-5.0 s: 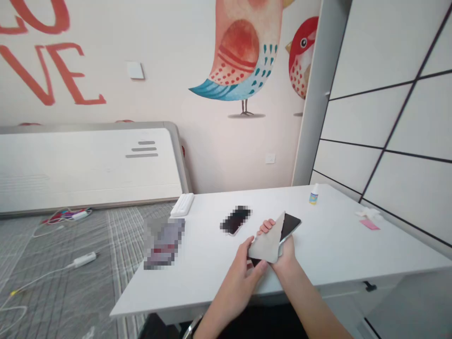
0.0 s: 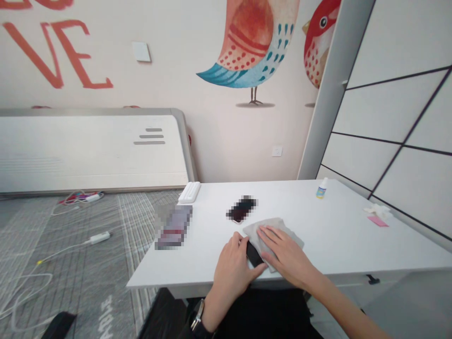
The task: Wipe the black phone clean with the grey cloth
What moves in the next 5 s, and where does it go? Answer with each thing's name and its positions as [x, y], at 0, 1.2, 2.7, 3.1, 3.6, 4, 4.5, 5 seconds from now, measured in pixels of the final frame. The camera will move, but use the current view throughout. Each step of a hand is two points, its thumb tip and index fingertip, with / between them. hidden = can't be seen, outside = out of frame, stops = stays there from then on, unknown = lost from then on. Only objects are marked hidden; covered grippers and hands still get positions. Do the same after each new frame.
grey cloth: [273, 240] [270, 241] [269, 239] [265, 244] [266, 243] [266, 241] [266, 247] [273, 233]
left hand: [259, 264]/[251, 244] [257, 260]/[248, 230] stops
right hand: [259, 256]/[254, 234] [255, 266]/[256, 232] [253, 262]/[255, 229] [251, 267]/[249, 235] [254, 265]/[254, 230] [254, 265]/[251, 234] [254, 271]/[253, 233] [253, 257]/[255, 230]

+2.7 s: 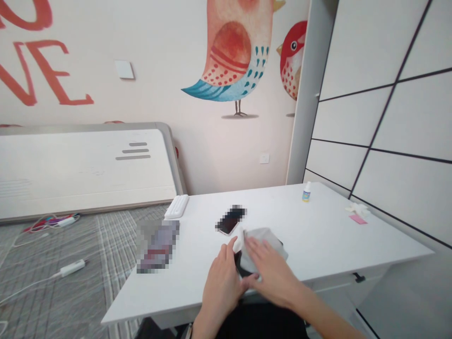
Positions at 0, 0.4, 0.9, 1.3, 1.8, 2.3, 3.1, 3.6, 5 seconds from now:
grey cloth: [260, 249] [256, 254] [257, 253] [257, 251] [257, 257] [263, 241] [268, 236] [258, 250] [261, 253]
right hand: [244, 274]/[246, 240] [242, 281]/[239, 246] [245, 278]/[244, 240] [245, 278]/[242, 245] [245, 285]/[243, 243] [244, 269]/[245, 240] [247, 258]/[251, 231] [246, 281]/[242, 243] [250, 277]/[249, 240]

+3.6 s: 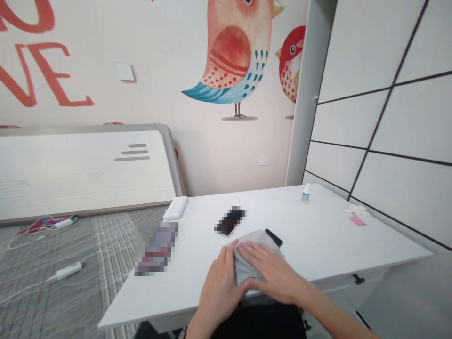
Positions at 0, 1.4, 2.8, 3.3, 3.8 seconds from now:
grey cloth: [256, 253] [260, 256] [264, 241] [260, 246] [255, 254]
right hand: [244, 285]/[240, 247] [248, 282]/[248, 243] [248, 272]/[252, 239] [249, 276]/[247, 244] [254, 300]/[243, 251]

